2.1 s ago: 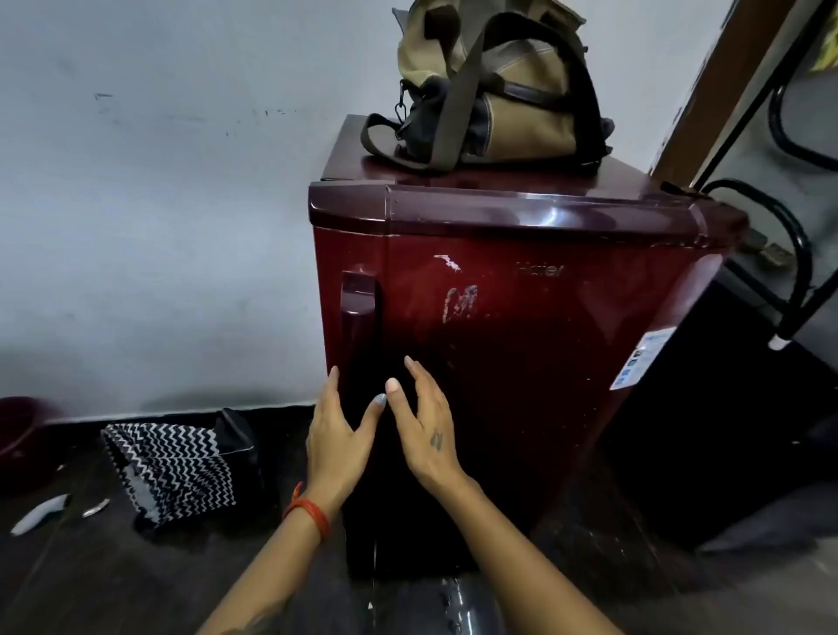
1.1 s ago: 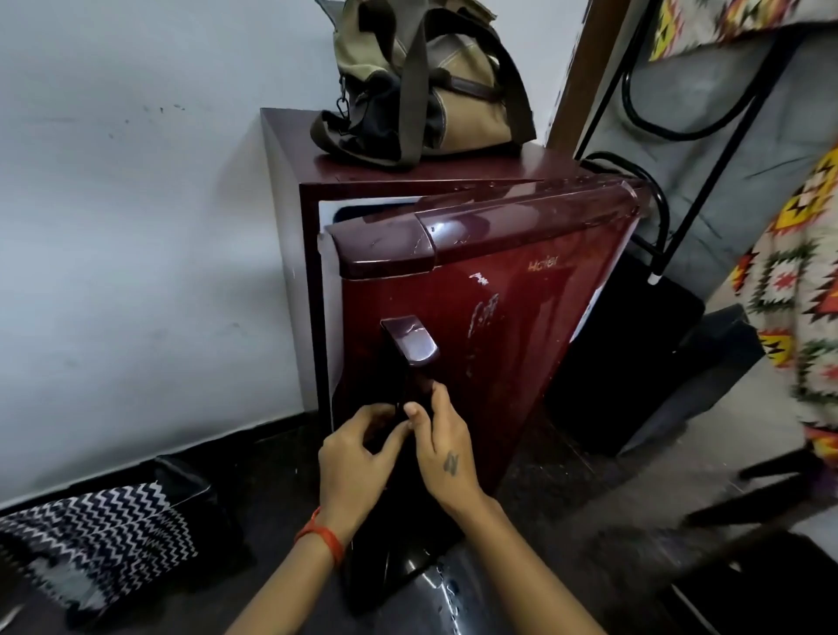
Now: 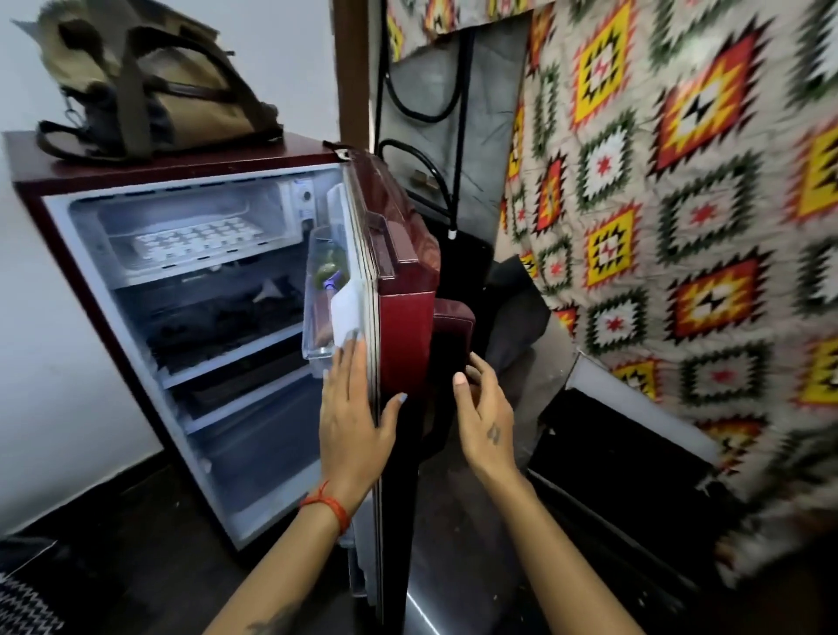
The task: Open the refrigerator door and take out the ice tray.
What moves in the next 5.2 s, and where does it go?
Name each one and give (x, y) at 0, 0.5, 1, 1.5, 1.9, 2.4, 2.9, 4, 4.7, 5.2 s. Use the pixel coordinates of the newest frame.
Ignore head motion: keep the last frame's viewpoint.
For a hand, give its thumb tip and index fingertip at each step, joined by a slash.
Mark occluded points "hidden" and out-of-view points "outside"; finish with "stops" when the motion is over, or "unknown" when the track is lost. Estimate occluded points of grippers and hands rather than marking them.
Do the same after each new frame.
maroon refrigerator door: (386, 360) (415, 344) (432, 313) (443, 301) (460, 286) (474, 282) (479, 278) (466, 318) stops
left hand: (403, 389)/(355, 335) (468, 368)/(464, 327) (504, 300)/(486, 276) (547, 288)/(526, 266) (551, 267)/(530, 252) (560, 251)/(534, 239) (563, 248)/(535, 233) (356, 279)/(321, 266) (260, 268)/(222, 256) (200, 249)/(154, 237)
right hand: (460, 373)/(471, 350) (486, 357)/(506, 317) (533, 323)/(571, 290) (564, 290)/(605, 264) (578, 267)/(607, 245) (576, 249)/(602, 230) (577, 245)/(599, 227) (365, 279)/(369, 262) (269, 264)/(280, 248) (233, 235)/(242, 219)

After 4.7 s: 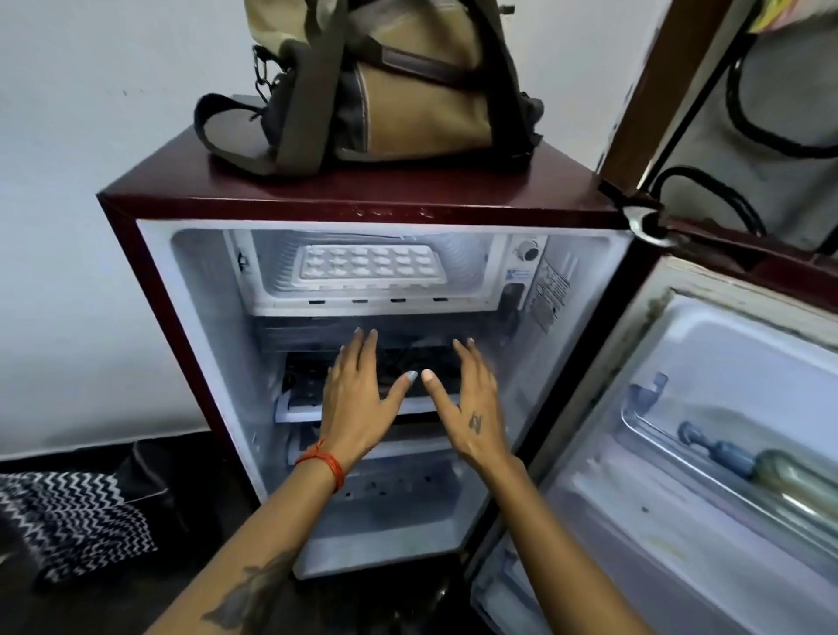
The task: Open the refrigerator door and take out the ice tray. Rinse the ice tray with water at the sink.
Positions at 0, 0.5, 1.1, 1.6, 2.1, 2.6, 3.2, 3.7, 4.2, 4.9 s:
white ice tray: (368, 264) (368, 264) (369, 265) (374, 268) (387, 334) (456, 453) outside hidden hidden hidden
left hand: (411, 369)/(370, 325) (354, 298)/(309, 264) (329, 269)/(298, 271) (328, 279)/(292, 271) (332, 345)/(312, 333) (376, 449)/(357, 409) outside outside unknown
right hand: (426, 371)/(456, 336) (402, 287)/(426, 261) (414, 270)/(431, 264) (426, 277)/(445, 268) (455, 361)/(473, 340) (534, 529)/(559, 499) outside unknown

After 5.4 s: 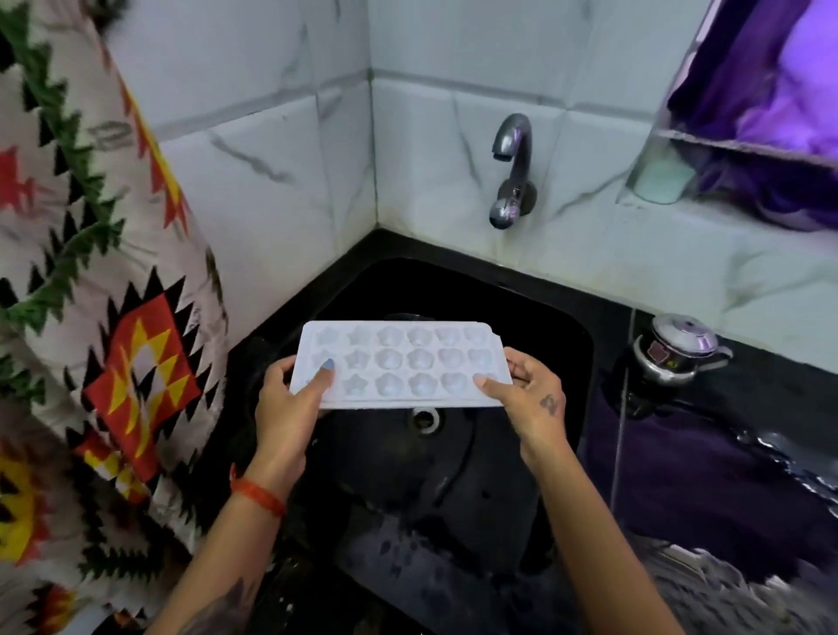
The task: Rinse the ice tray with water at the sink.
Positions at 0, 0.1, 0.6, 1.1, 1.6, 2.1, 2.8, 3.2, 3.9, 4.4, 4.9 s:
white ice tray: (402, 364) (410, 347) (432, 311) (434, 315) (432, 319) (432, 319) (432, 319) (439, 306) (441, 318) (458, 309) (496, 307)
left hand: (328, 359)/(309, 354) (332, 334)/(318, 334) (357, 293)/(353, 294) (361, 294)/(360, 296) (359, 297)/(359, 299) (358, 297)/(358, 297) (359, 291)/(363, 288) (350, 285)/(367, 304) (375, 317)/(385, 302) (395, 340)/(404, 331) (426, 330)/(433, 324)
right hand: (477, 379)/(492, 349) (482, 363)/(498, 338) (494, 227)/(525, 232) (489, 213)/(518, 191) (491, 219)/(502, 200) (492, 222)/(502, 205) (500, 314)/(501, 327) (509, 324)/(507, 304) (505, 322)/(510, 317) (511, 289)/(520, 270) (550, 292)/(563, 277)

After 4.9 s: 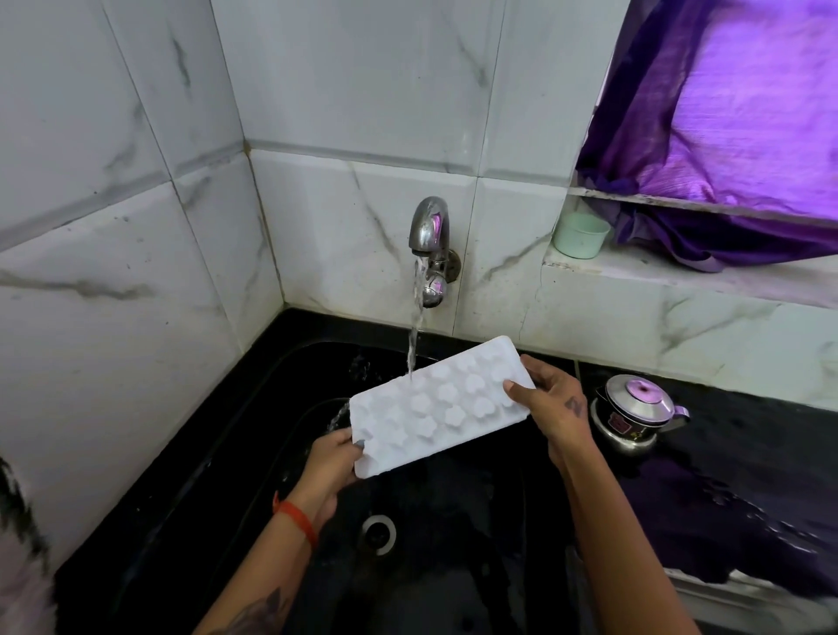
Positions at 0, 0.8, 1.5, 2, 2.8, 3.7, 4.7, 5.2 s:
white ice tray: (441, 406) (398, 418) (354, 436) (368, 429) (389, 413) (448, 407) (443, 404) (386, 410)
left hand: (363, 449)/(371, 434) (328, 418)/(324, 398) (247, 426)/(279, 436) (273, 421)/(285, 432) (295, 440)/(306, 406) (361, 442)/(371, 418) (367, 425)/(361, 397) (311, 403)/(311, 399)
right hand: (500, 385)/(510, 360) (469, 427)/(480, 403) (437, 412)/(437, 396) (465, 398)/(453, 403) (468, 422)/(465, 405) (522, 406)/(528, 384) (515, 418)/(521, 392) (467, 415)/(473, 391)

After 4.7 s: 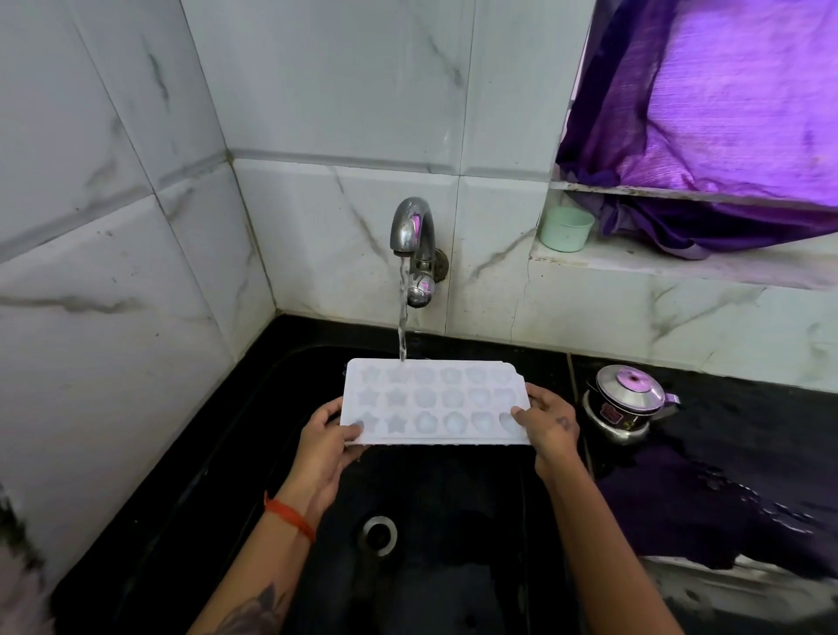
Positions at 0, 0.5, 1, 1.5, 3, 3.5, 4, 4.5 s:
white ice tray: (436, 402) (380, 411) (351, 409) (349, 418) (340, 431) (363, 460) (358, 456) (360, 451)
left hand: (361, 426)/(354, 399) (304, 407)/(304, 403) (262, 411)/(273, 407) (259, 421)/(270, 420) (240, 434)/(252, 432) (250, 449)/(269, 460) (237, 444)/(254, 455) (241, 440)/(255, 451)
right hand: (508, 412)/(514, 387) (459, 412)/(466, 388) (429, 400)/(438, 377) (432, 347)/(433, 356) (417, 379)/(423, 369) (449, 428)/(450, 398) (432, 420)/(441, 406) (426, 424)/(427, 403)

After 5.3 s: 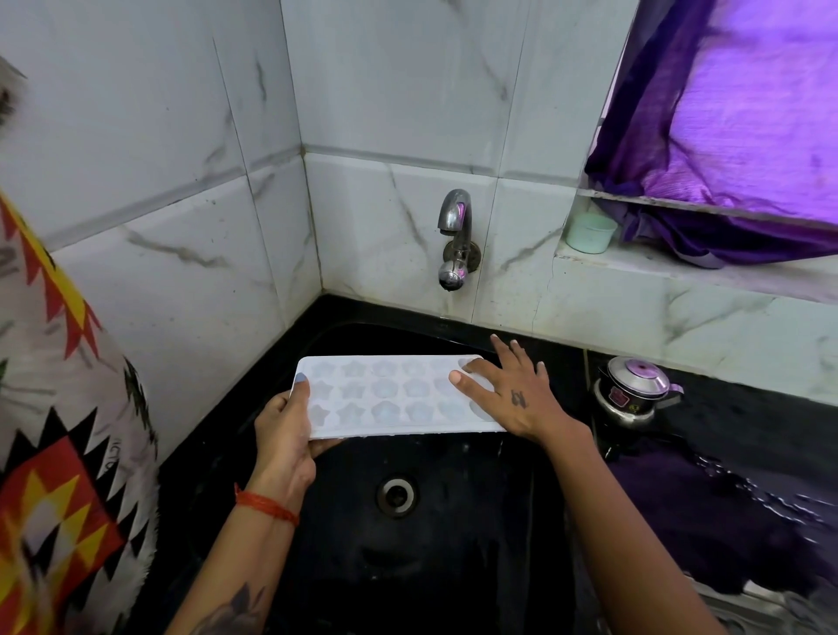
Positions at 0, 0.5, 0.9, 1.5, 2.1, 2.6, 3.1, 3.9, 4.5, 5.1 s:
right hand: (457, 374)/(455, 365) (457, 376)/(460, 370) (458, 376)/(459, 371) (433, 375)/(433, 366) (430, 377)/(435, 366) (431, 378)/(436, 369) (432, 379)/(435, 367) (412, 380)/(418, 367) stops

